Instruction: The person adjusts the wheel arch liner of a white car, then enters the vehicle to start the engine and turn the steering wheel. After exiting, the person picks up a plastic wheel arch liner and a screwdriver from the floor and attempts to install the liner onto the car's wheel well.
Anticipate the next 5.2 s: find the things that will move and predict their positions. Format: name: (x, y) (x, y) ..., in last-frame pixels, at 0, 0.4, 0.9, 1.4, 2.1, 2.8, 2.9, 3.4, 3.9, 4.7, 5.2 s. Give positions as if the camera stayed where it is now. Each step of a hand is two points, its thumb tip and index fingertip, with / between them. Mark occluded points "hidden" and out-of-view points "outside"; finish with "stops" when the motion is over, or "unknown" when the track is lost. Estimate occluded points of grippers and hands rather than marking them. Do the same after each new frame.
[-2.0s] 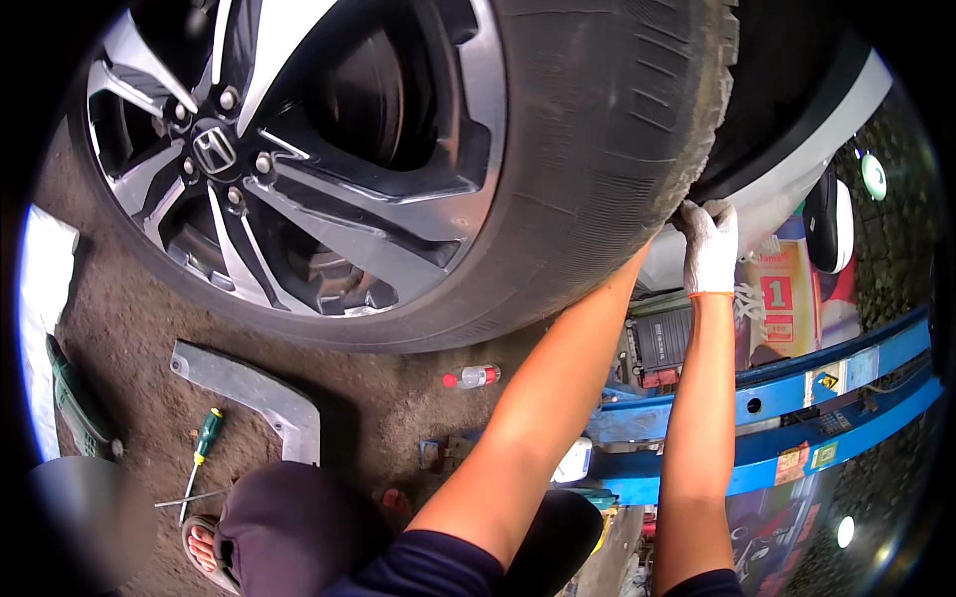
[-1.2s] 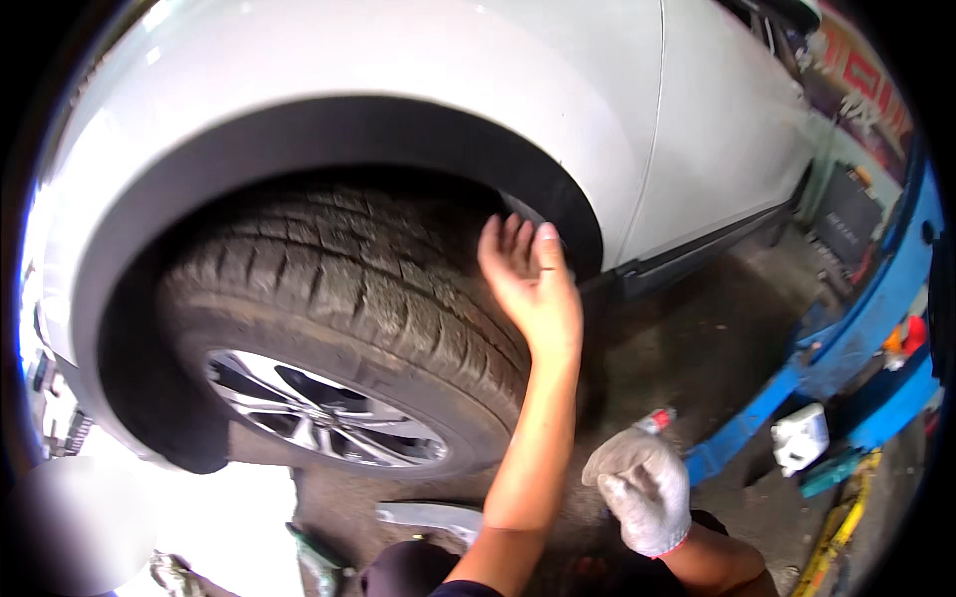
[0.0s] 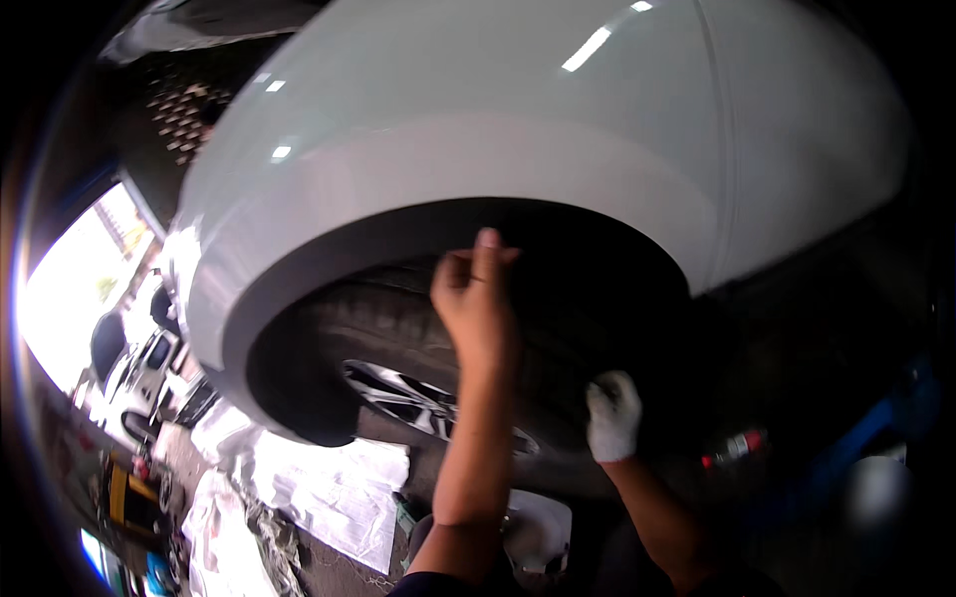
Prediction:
white car driver's door: (807, 134) (807, 134) (807, 134) (807, 134) (807, 134) (807, 134) (807, 134) (807, 134) (819, 180) (855, 110) hidden
left hand: (485, 234)/(492, 256) (462, 382)/(432, 358) (568, 466)/(559, 454) unknown
right hand: (594, 385)/(594, 385) (664, 358)/(665, 370) (721, 382)/(666, 360) (796, 517)/(784, 531) unknown

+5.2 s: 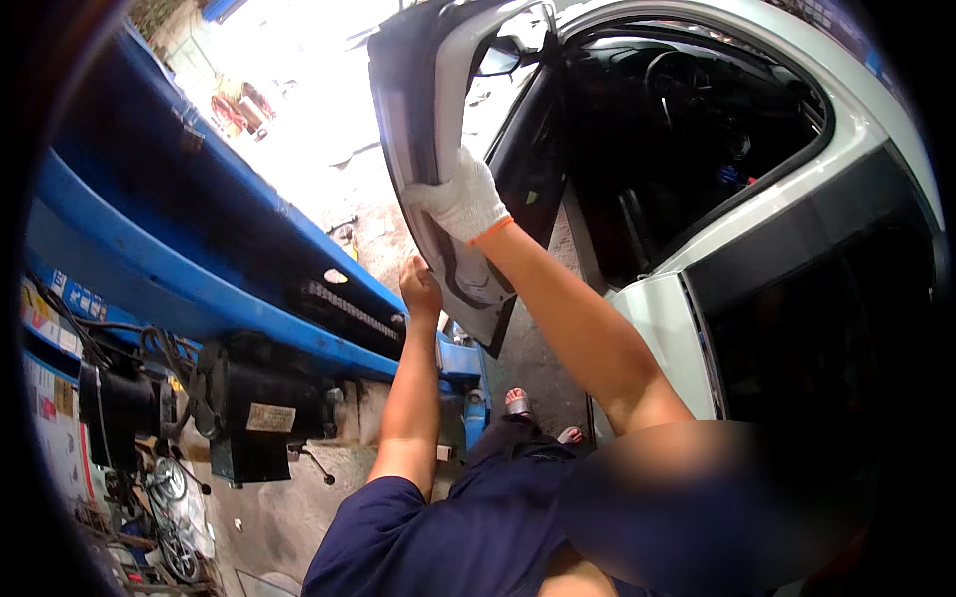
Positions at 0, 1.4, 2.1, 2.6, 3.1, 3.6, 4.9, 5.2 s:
white car driver's door: (485, 194) (478, 206) (478, 206) (478, 206) (478, 206) (478, 206) (490, 180) (484, 168)
left hand: (417, 258)/(426, 259) (557, 444)/(566, 440) (486, 410)/(488, 410) (418, 417)/(419, 414) (411, 394)/(424, 378) (472, 236)/(471, 203) (421, 197)/(405, 181) (421, 190)/(407, 178)
right hand: (405, 190)/(419, 157) (615, 500)/(619, 492) (596, 431)/(595, 427) (465, 357)/(465, 352) (465, 340)/(461, 333) (623, 243)/(635, 236) (563, 191)/(570, 196) (582, 204)/(588, 210)

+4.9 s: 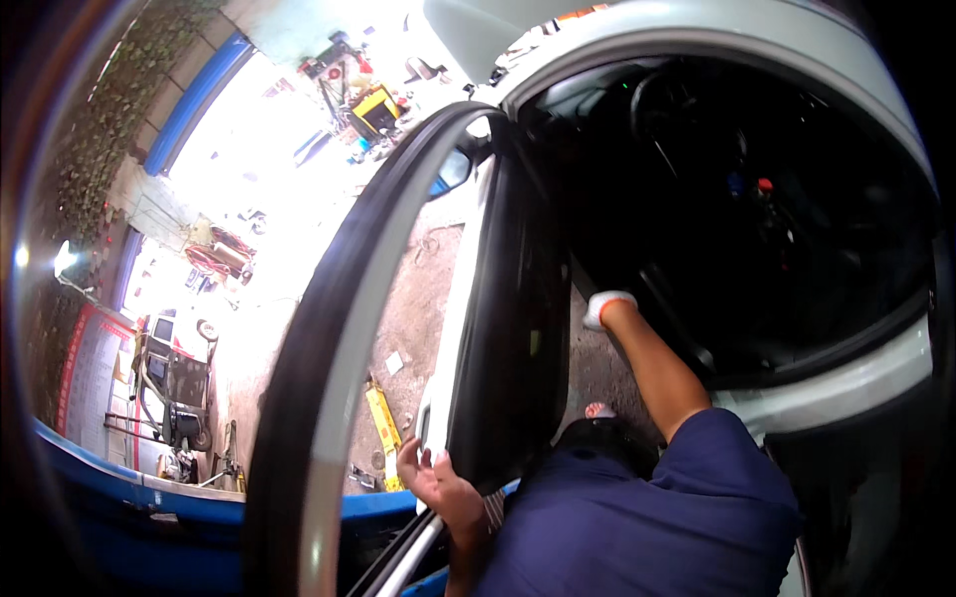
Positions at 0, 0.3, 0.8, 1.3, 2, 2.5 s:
white car driver's door: (500, 328) (488, 313) (494, 317) (493, 296) (504, 308) (507, 295)
left hand: (440, 455)/(413, 439) (436, 439)/(412, 428) (467, 369)/(440, 362) (481, 325)/(451, 312) (463, 329)/(435, 324) (454, 333)/(423, 333)
right hand: (588, 313)/(596, 311) (608, 305)/(616, 305) (636, 275)/(649, 279) (655, 292)/(676, 288) (657, 294)/(683, 282) (660, 301)/(675, 290)

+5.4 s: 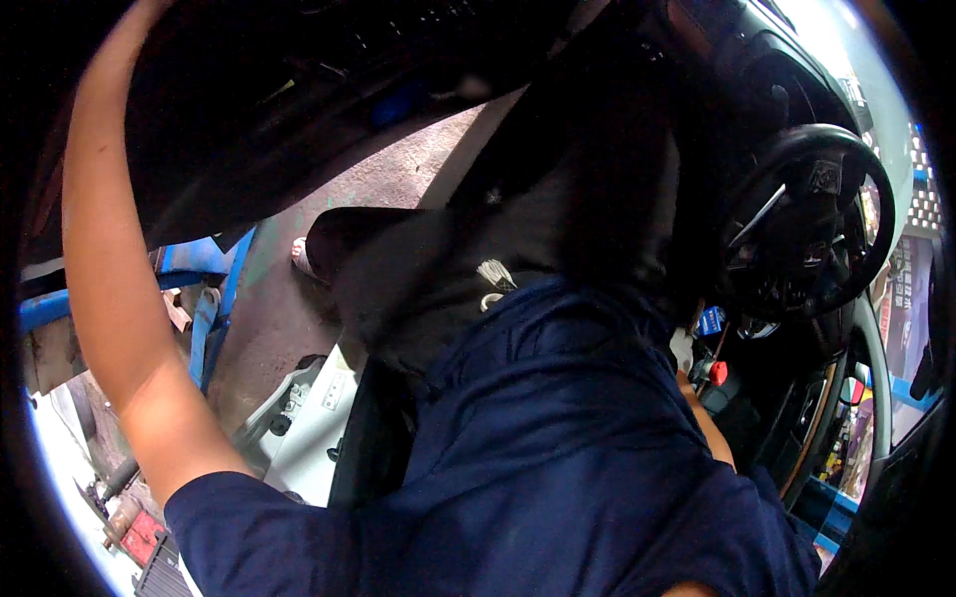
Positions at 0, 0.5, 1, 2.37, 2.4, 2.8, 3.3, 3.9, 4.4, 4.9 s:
white car driver's door: hidden (325, 33) (424, 30) outside stops
black Honda steering wheel: (807, 224) (807, 224) (807, 224) (807, 221) (809, 220) (818, 221) (812, 232) (801, 234) stops
right hand: (669, 362)/(683, 349) (658, 346)/(668, 333) (696, 302)/(719, 300) (858, 317)/(850, 290) (860, 306)/(850, 280) (861, 288)/(845, 280) (853, 295)/(839, 289) (823, 306)/(808, 303) (815, 313)/(804, 306) (801, 314)/(788, 307)

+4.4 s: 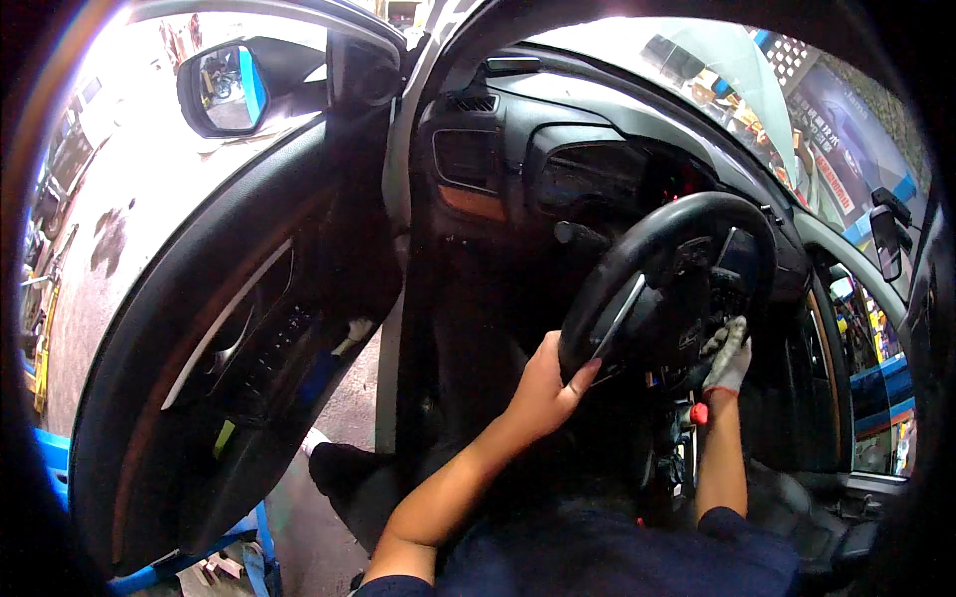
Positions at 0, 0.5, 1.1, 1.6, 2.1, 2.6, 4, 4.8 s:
black Honda steering wheel: (675, 303) (669, 301) (668, 303) (664, 302) (666, 304) (649, 299) stops
left hand: (596, 365)/(578, 337) (589, 361)/(565, 336) (599, 389)/(578, 367) (596, 395)/(576, 366) (590, 371)/(564, 349) (564, 374)/(544, 347) (567, 376)/(541, 340) (561, 329)/(542, 308)
right hand: (743, 318)/(729, 318) (728, 335)/(713, 336) (748, 311)/(737, 310) (747, 297)/(737, 299) (716, 349)/(701, 348) (721, 318)/(702, 299) (663, 290)/(670, 278) (667, 290)/(673, 277)

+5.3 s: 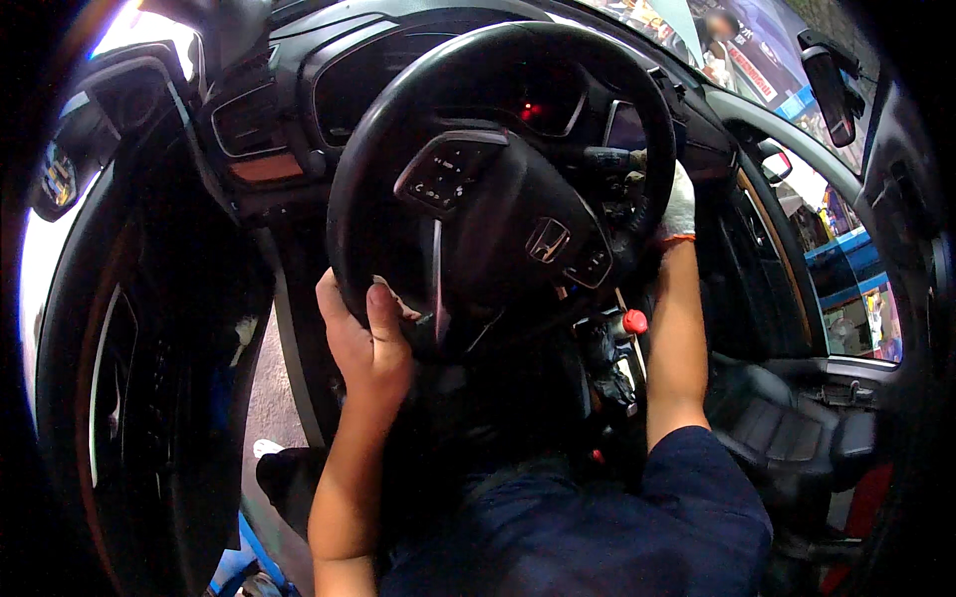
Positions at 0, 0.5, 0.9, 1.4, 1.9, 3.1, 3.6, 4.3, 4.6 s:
left hand: (376, 281)/(354, 261) (385, 279)/(363, 261) (382, 281)/(356, 260) (384, 286)/(352, 264) (389, 287)/(361, 264) (418, 155)/(394, 112) (392, 254)/(344, 214) (393, 256)/(346, 219) (385, 249)/(334, 216)
right hand: (652, 157)/(640, 154) (608, 184)/(597, 180) (586, 183)/(571, 182) (650, 130)/(633, 122) (636, 130)/(633, 131) (639, 195)/(630, 206) (645, 199)/(634, 207) (644, 196)/(634, 203) (634, 200)/(629, 210)

